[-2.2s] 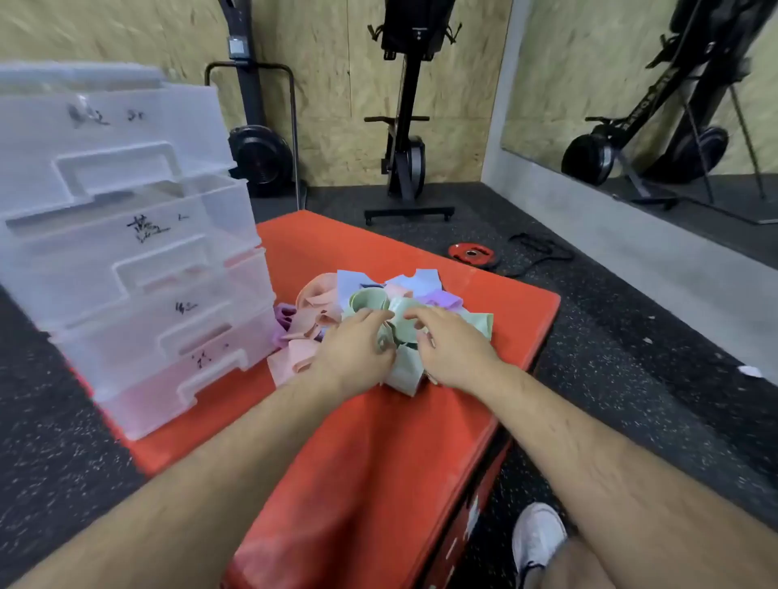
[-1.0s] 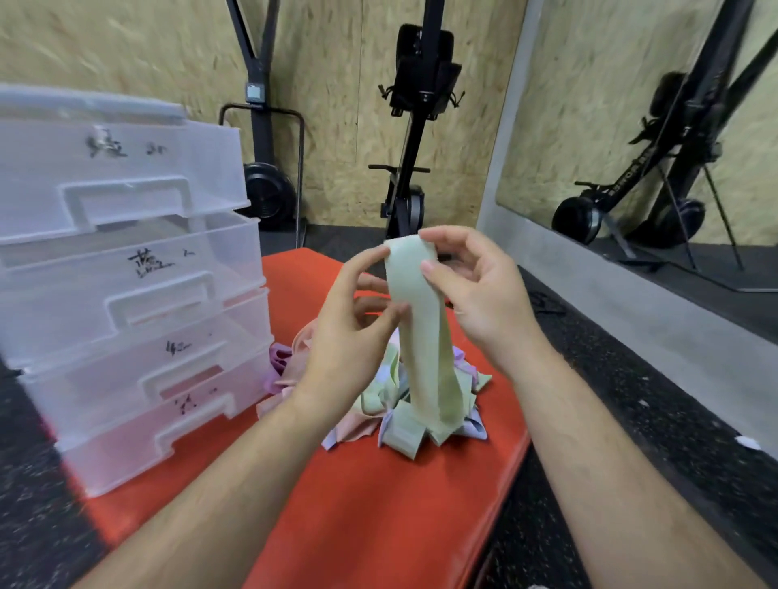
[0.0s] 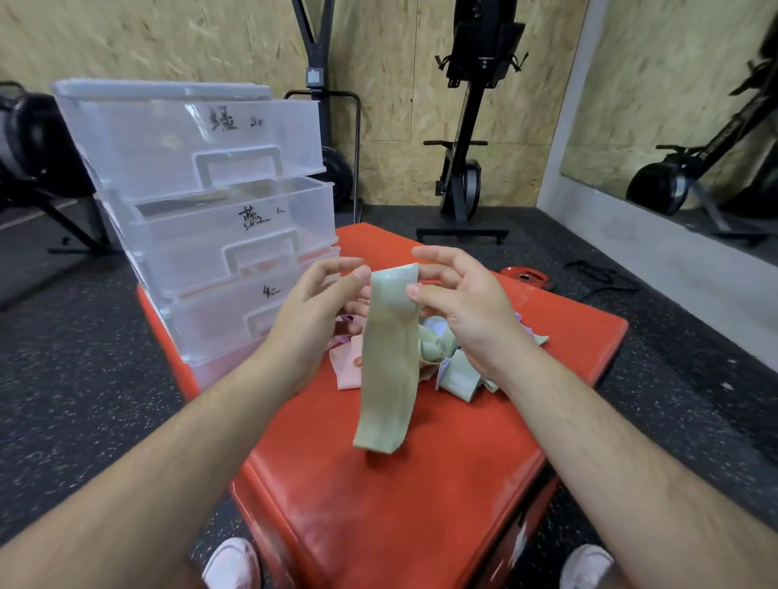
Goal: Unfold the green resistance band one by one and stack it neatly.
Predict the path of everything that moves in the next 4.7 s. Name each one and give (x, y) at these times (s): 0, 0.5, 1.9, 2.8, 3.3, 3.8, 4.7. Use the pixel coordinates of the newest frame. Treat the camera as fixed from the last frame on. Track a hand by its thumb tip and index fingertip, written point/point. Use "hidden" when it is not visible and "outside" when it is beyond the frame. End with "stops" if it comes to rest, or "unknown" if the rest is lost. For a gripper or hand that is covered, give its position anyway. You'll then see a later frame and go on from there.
green resistance band: (390, 361) (384, 369) (387, 409) (394, 427) (402, 429) stops
green resistance band: (435, 333) (435, 333) (435, 333) (435, 333) (435, 333) (441, 311) (392, 321)
left hand: (368, 277)/(368, 266) (388, 294)/(383, 274) (291, 365)/(283, 382) (308, 415)/(297, 418) (405, 354)/(400, 352) (431, 324)/(428, 311) (394, 295)/(383, 307)
right hand: (410, 293)/(412, 256) (409, 290)/(409, 268) (478, 420)/(478, 418) (481, 431)/(479, 430) (472, 351)/(462, 340) (460, 317)/(439, 314) (396, 313)/(402, 309)

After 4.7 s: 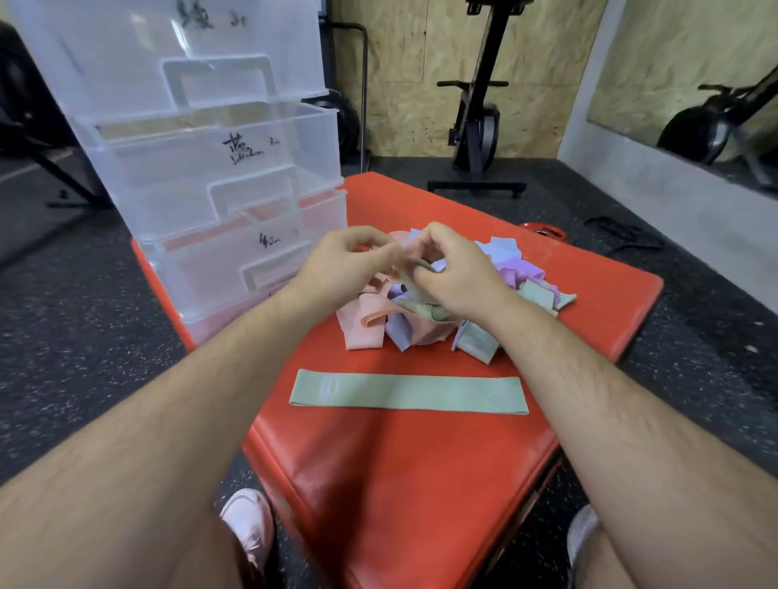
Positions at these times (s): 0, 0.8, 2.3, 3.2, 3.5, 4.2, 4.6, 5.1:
green resistance band: (413, 273) (396, 251) (415, 390) stops
green resistance band: (425, 310) (425, 310) (425, 310) (436, 306) (435, 300) (455, 219) (447, 269) (437, 299)
left hand: (411, 245)/(397, 260) (369, 234)/(370, 216) (342, 392)/(344, 369) (410, 313)/(417, 294) (416, 298)/(422, 292) (437, 204)/(426, 179) (422, 207)/(416, 224) (434, 250)/(415, 220)
right hand: (412, 267)/(420, 262) (405, 271)/(407, 261) (487, 400)/(484, 374) (463, 313)/(444, 304) (460, 305)/(436, 301) (491, 214)/(476, 177) (478, 242)/(462, 228) (453, 239)/(481, 223)

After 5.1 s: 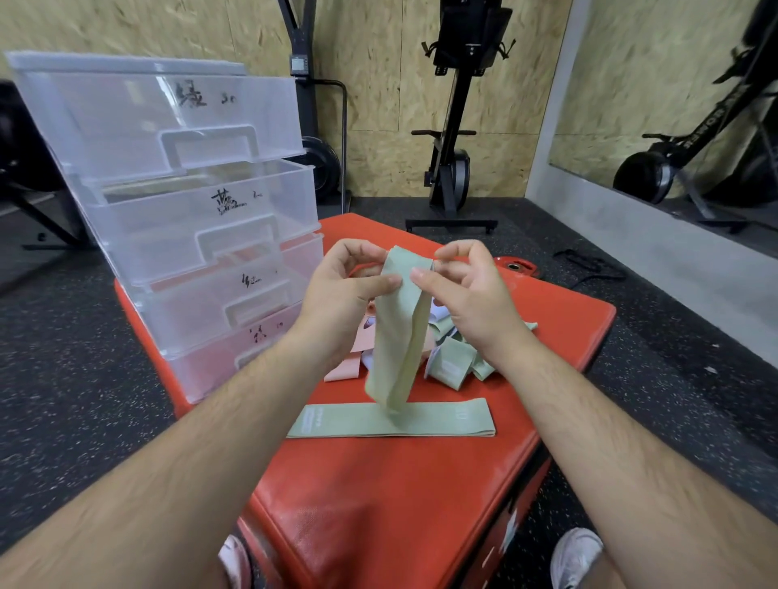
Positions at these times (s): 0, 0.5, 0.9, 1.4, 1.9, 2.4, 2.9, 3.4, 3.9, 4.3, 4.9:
green resistance band: (400, 328) (409, 330) (394, 345) (395, 341) (382, 369) (377, 428) (400, 431) (402, 421) stops
green resistance band: (451, 363) (451, 363) (451, 363) (451, 363) (451, 363) (451, 363) (451, 363) (453, 365) (466, 334) (436, 306) (407, 287)
left hand: (398, 285)/(379, 260) (389, 261)/(387, 251) (386, 245)/(387, 268) (362, 282)/(374, 275) (287, 338)/(280, 336) (290, 408)/(288, 398) (349, 437)/(361, 410) (421, 393)/(424, 370) (452, 298)/(452, 286) (434, 292)/(425, 291) (344, 254)/(342, 258)
right hand: (414, 275)/(437, 261) (409, 294)/(421, 261) (396, 289)/(400, 286) (386, 318)/(387, 308) (467, 363)/(462, 350) (457, 410)/(455, 399) (458, 438)/(442, 401) (457, 379)/(459, 360) (470, 308)/(459, 297) (433, 302)/(430, 304) (472, 315)/(479, 316)

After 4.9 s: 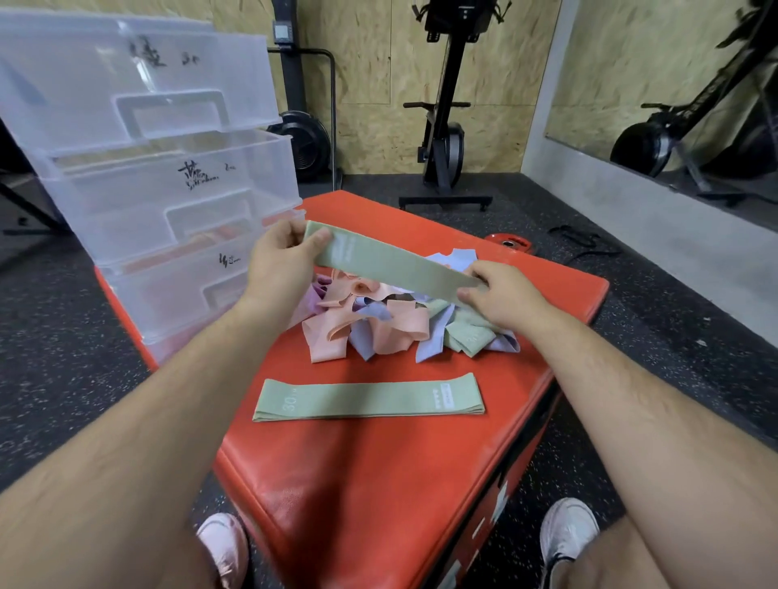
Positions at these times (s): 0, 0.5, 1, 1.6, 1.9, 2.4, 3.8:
green resistance band: (391, 264) (371, 364) (371, 398) (395, 399) (410, 397) stops
green resistance band: (472, 323) (472, 323) (472, 323) (472, 323) (472, 323) (472, 323) (489, 326)
left hand: (325, 230)/(324, 235) (283, 348)/(275, 343) (287, 390)/(286, 376) (357, 419)/(366, 386) (396, 412)/(396, 370) (450, 358)/(448, 332) (464, 326)/(458, 325)
right hand: (461, 293)/(468, 294) (457, 346)/(447, 332) (449, 383)/(444, 378) (442, 413)/(432, 376) (457, 351)/(459, 344) (473, 353)/(468, 342) (475, 337)/(481, 327)

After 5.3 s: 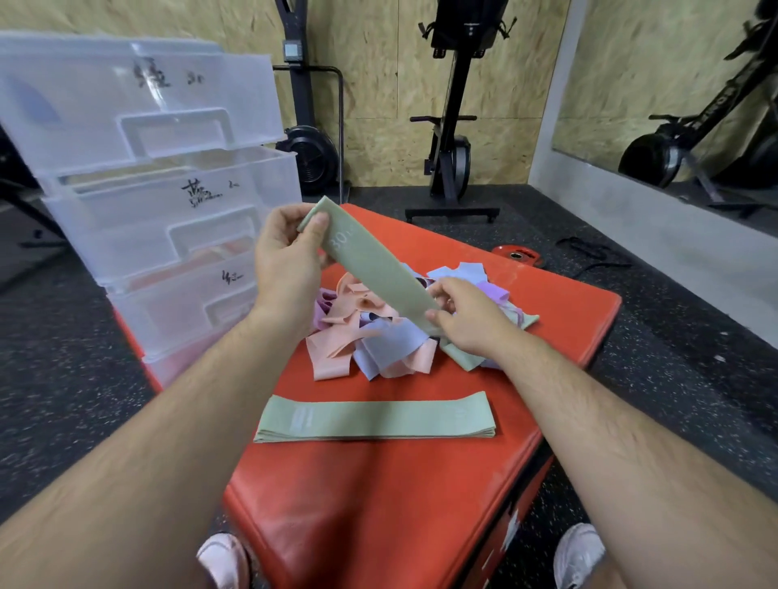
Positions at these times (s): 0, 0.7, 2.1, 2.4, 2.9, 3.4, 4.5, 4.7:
green resistance band: (372, 266) (374, 401) (384, 419) stops
green resistance band: (464, 355) hidden (466, 344) (462, 318) (461, 280) (401, 266) (393, 297) (404, 304)
left hand: (324, 218)/(322, 218) (271, 385)/(289, 375) (448, 363)/(450, 348) (449, 339)/(450, 327) (448, 280)/(427, 231) (402, 271)/(393, 234) (345, 253)/(342, 236) (363, 263)/(326, 238)
right hand: (428, 312)/(429, 304) (446, 367)/(457, 371) (465, 372)/(461, 359) (478, 322)/(470, 313) (459, 264)/(441, 245) (421, 271)/(408, 229) (420, 306)/(426, 307) (416, 277)/(421, 289)

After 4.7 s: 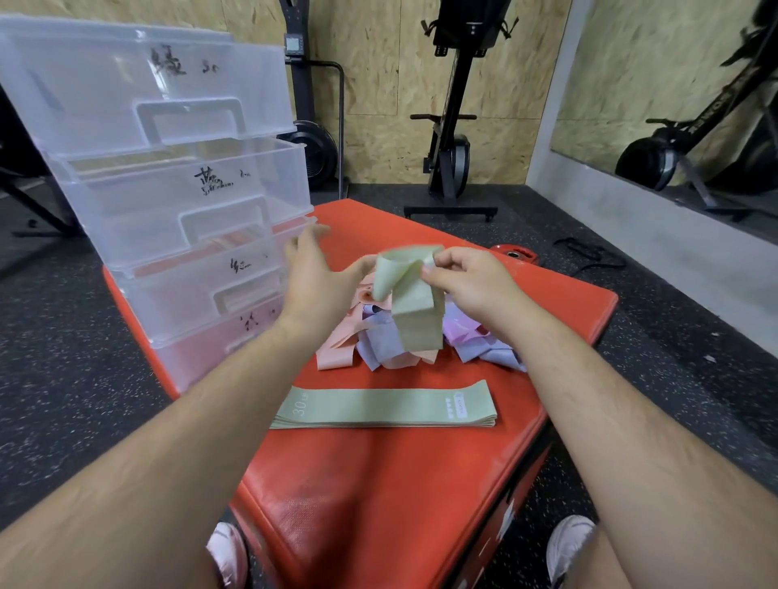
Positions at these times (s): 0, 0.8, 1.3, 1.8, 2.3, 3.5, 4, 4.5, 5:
green resistance band: (410, 295) (418, 291) (396, 299) (387, 292) (372, 313) (389, 404) (416, 408) stops
green resistance band: (522, 315) (522, 315) (522, 315) (522, 315) (522, 315) (522, 315) (522, 315) (517, 316) (533, 249)
left hand: (370, 254)/(334, 230) (383, 243)/(387, 243) (363, 241)/(370, 237) (330, 222)/(335, 220) (262, 262)/(263, 266) (368, 432)/(371, 387) (436, 370)/(434, 348) (502, 341)/(492, 325) (497, 306)/(488, 282)
right hand: (422, 269)/(427, 281) (415, 245)/(441, 275) (408, 240)/(445, 232) (389, 305)/(401, 299) (460, 350)/(476, 346) (424, 432)/(411, 391) (449, 351)/(449, 346) (520, 330)/(507, 323) (559, 236)/(553, 213)

